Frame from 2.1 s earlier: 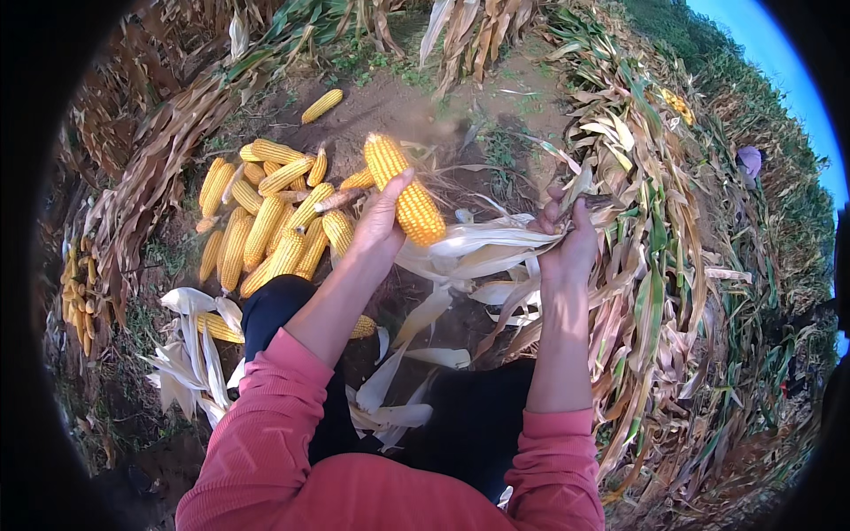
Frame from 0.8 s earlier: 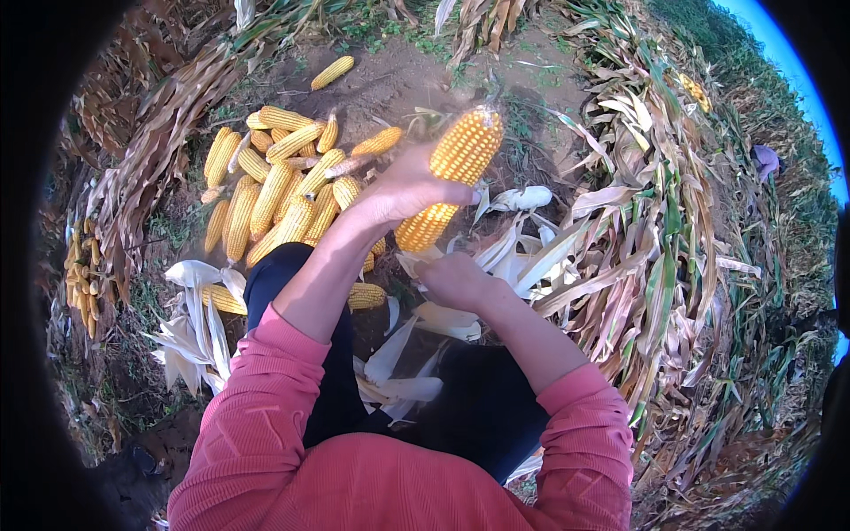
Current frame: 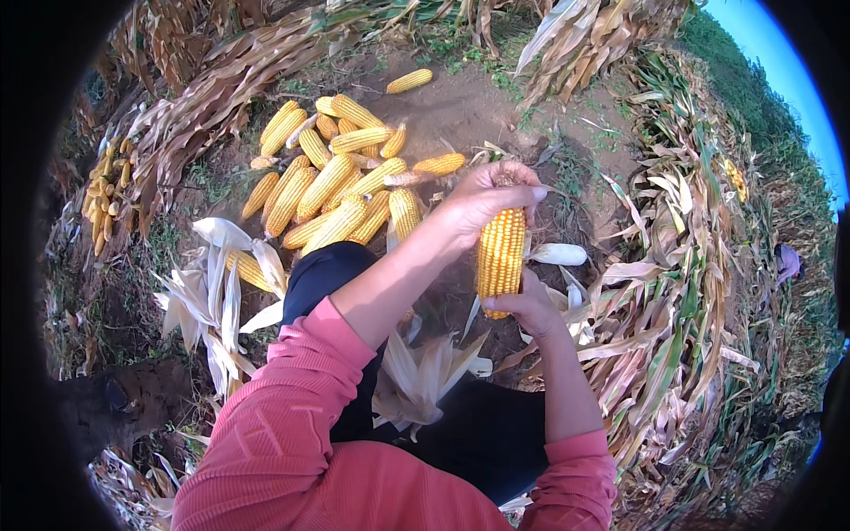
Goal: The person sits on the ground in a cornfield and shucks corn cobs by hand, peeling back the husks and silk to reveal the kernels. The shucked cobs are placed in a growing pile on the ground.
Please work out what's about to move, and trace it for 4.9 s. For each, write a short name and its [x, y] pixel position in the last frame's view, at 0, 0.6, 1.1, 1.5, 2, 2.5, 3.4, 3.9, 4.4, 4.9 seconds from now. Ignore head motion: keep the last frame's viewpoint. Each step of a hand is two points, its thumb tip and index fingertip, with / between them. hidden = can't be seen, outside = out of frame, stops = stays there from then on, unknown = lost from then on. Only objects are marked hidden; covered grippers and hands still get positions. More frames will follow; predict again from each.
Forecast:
short yellow corn cob: [501, 252] [484, 265] [485, 247] [485, 247] [485, 247] [485, 247] hidden hidden hidden hidden
large yellow corn cob: hidden [543, 312] [543, 312] [543, 312] [543, 312] [539, 309] [551, 261] [528, 250] [516, 239] [467, 185]
pale corn husk bunch: [425, 374] [425, 374] [425, 374] [381, 396] [391, 396] stops
long white corn husk leaves: hidden hidden hidden hidden hidden hidden [505, 307] [495, 296] [512, 269] [521, 276]
dark brown corn silk tuft: hidden hidden hidden hidden hidden hidden [545, 195] [525, 194] [520, 178] [461, 138]
left hand: [540, 194]/[539, 187] [525, 176]/[524, 179] [518, 180]/[521, 179] [520, 180]/[519, 186] [527, 216]/[526, 219] [506, 232]/[507, 230] [551, 270]/[551, 244] [541, 251]/[538, 237] [526, 200]/[542, 218] [471, 147]/[487, 156]
right hand: [489, 300]/[485, 267] [475, 275]/[484, 281] [433, 332]/[468, 300] [325, 392]/[319, 378] [512, 300]/[524, 294] [536, 317]/[540, 308] [571, 238]/[566, 216] [579, 235]/[582, 238] [571, 243]/[573, 242] [584, 298]/[582, 297]

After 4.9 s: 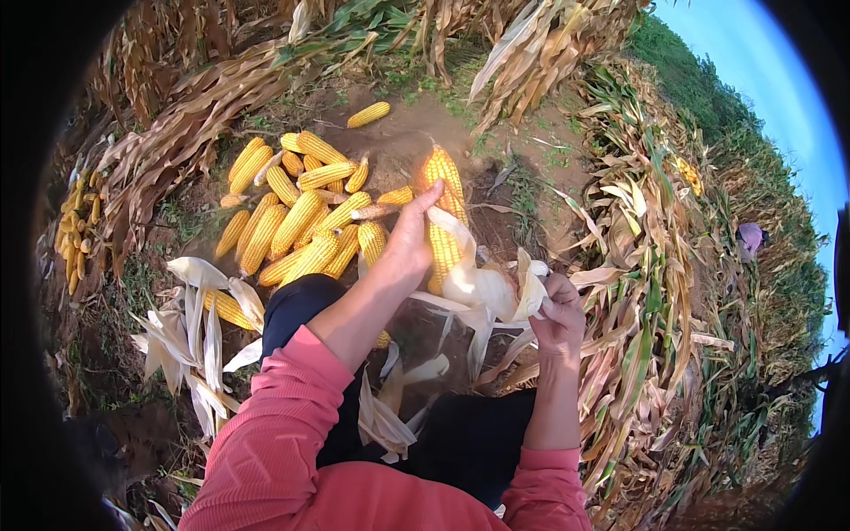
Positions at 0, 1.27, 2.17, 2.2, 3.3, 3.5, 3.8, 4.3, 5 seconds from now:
large yellow corn cob: [445, 219] [515, 300] [597, 343] [596, 343] [563, 315] [591, 342] [566, 332] [499, 269] [510, 269]
long white corn husk leaves: [491, 292] [452, 380] [370, 400] [369, 400] [316, 392] [333, 394] [356, 430] [456, 392] [495, 393]
dark brown corn silk tuft: [428, 173] [506, 252] [551, 298] [550, 298] [552, 281] [572, 280] [613, 293] [537, 296] hidden
left hand: [438, 181]/[451, 187] [522, 291]/[521, 259] [507, 277]/[528, 273] [507, 276]/[529, 270] [475, 240]/[505, 240] [500, 283]/[518, 267] [498, 275]/[501, 256] [484, 206]/[476, 193] [451, 180]/[472, 192]
right hand: [549, 304]/[547, 304] [565, 260]/[553, 237] [556, 263]/[548, 263] [555, 264]/[547, 262] [570, 258]/[563, 253] [600, 264]/[597, 258] [644, 294]/[642, 288] [534, 303]/[540, 294] [491, 294]/[476, 268]

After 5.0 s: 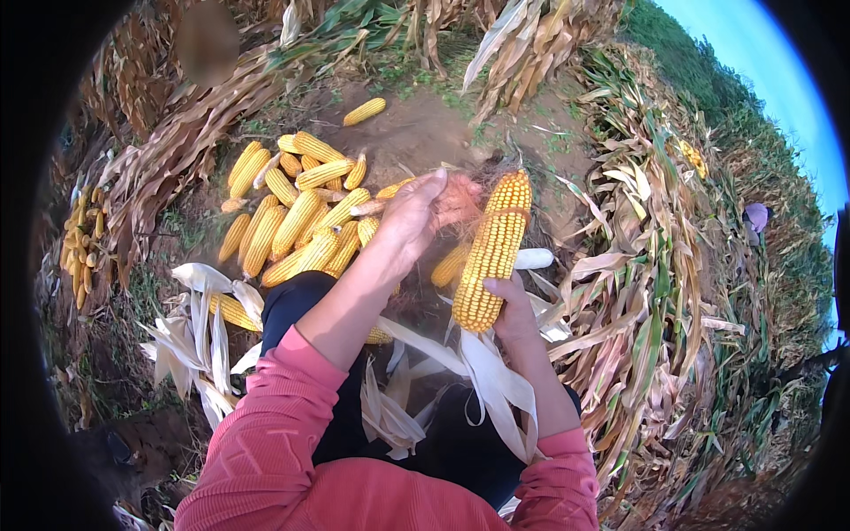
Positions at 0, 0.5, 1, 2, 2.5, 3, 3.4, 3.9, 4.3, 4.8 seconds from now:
large yellow corn cob: [493, 251] [513, 247] [496, 251] [488, 263] [492, 255] [514, 285] [540, 289] [547, 309] [378, 158] [302, 221]
long white corn husk leaves: [498, 385] [506, 385] [513, 392] [595, 309] [607, 286] [591, 227] [615, 219] [623, 256] [458, 316] [389, 365]
left hand: [443, 168]/[466, 180] [447, 163]/[446, 171] [487, 228]/[482, 234] [377, 166]/[357, 175] [486, 293]/[482, 255] [505, 317]/[499, 279] [532, 328]/[537, 297] [540, 326]/[551, 323] [398, 165]/[396, 160] [304, 254]/[289, 220]
right hand: [489, 282]/[475, 257] [500, 282]/[499, 250] [485, 288]/[490, 255] [526, 268]/[520, 242] [531, 266]/[534, 238] [597, 238]/[579, 225] [611, 240]/[611, 234] [620, 251]/[621, 260] [480, 343]/[483, 338] [460, 352]/[455, 326]

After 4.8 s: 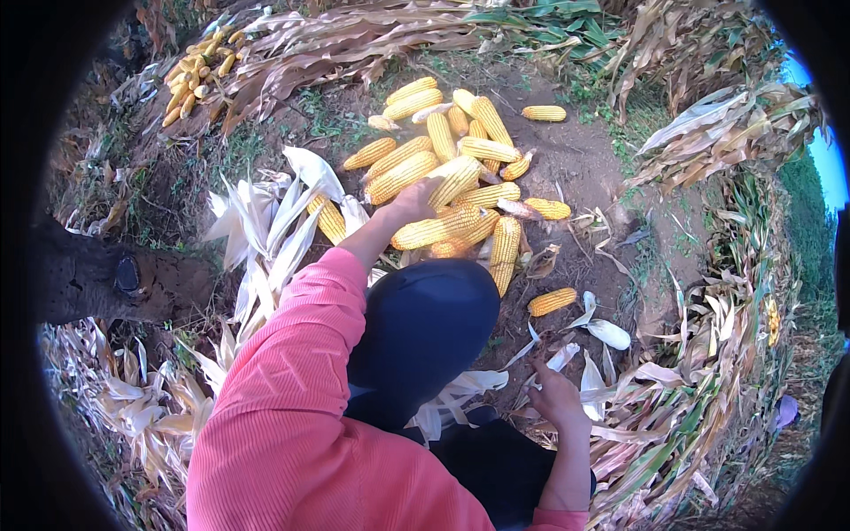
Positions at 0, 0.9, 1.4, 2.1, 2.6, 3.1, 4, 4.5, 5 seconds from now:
corn ear with white husk: [608, 333] [608, 333] [608, 333] [608, 333] [608, 333] [613, 335] [628, 315] [612, 350] [610, 318]
pale corn husk bunch: [428, 417] [428, 417] [428, 417] [406, 404] [420, 393] stops
long white corn husk leaves: [467, 389] [467, 389] [467, 389] [421, 398] [422, 365] [422, 365] [422, 365] hidden hidden
heap of white corn husks: [270, 226] [262, 228] [251, 247] [266, 208] stops
left hand: [435, 214]/[438, 174] [349, 234]/[350, 230] [257, 348]/[253, 339] [284, 304]/[281, 297] [298, 289]/[295, 283] [330, 280]/[327, 274] [542, 225]/[552, 191] [635, 356]/[638, 322] [645, 267]/[635, 268]
right hand: [527, 390]/[537, 364] [521, 380]/[524, 356] [513, 365]/[527, 339] [350, 398]/[343, 378] [542, 343]/[554, 346] [584, 330]/[587, 323] [658, 311]/[654, 301] [643, 350]/[648, 331] [598, 331]/[602, 302]

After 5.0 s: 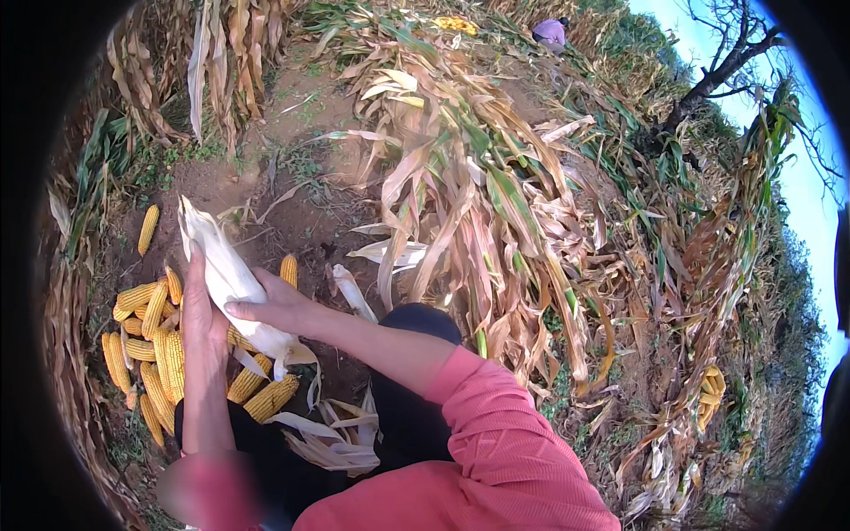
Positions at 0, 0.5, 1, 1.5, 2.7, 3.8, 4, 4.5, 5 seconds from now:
corn ear with white husk: [234, 285] [224, 293] [219, 295] [216, 293] [211, 294] [252, 259] [287, 224] [341, 192] [343, 195]
reddish corn silk tuft: hidden hidden hidden hidden hidden [238, 280] [242, 284] [215, 278] [226, 320]
left hand: [192, 245]/[212, 237] [179, 249]/[197, 240] [173, 255]/[185, 246] [169, 254]/[178, 244] [160, 258]/[169, 246] [187, 274]/[193, 269] [191, 286]/[192, 280] [162, 301]/[165, 292] [160, 287]/[171, 274]
right hand: [230, 312]/[236, 279] [232, 329]/[235, 299] [229, 335]/[233, 298] [232, 335]/[232, 299] [234, 344]/[229, 302] [263, 238]/[254, 244] [323, 185]/[306, 189] [404, 159]/[382, 153] [403, 158]/[383, 154]

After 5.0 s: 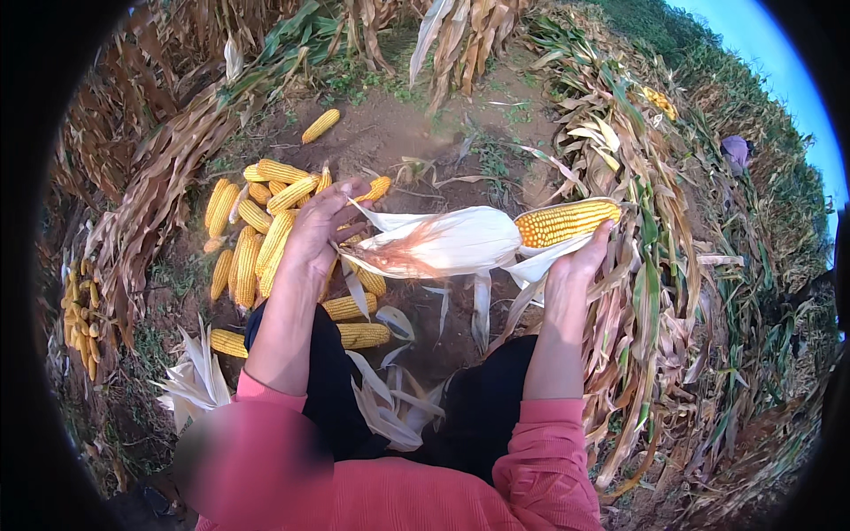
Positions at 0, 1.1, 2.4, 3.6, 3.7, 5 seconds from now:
corn ear with white husk: [564, 226] [350, 176] [315, 187] [263, 169] [268, 168] [354, 202]
reddish corn silk tuft: [389, 255] [424, 329] [444, 298] [584, 398] [587, 405] hidden
left hand: [345, 186]/[358, 182] [372, 173]/[370, 171] [323, 167]/[330, 169] [267, 155]/[282, 159] [271, 153]/[285, 159] [360, 202]/[362, 197]
right hand: [613, 222]/[594, 206] [497, 257]/[524, 229] [465, 323]/[468, 304] [604, 397]/[599, 392] [605, 404]/[600, 399] [533, 407]/[538, 399]

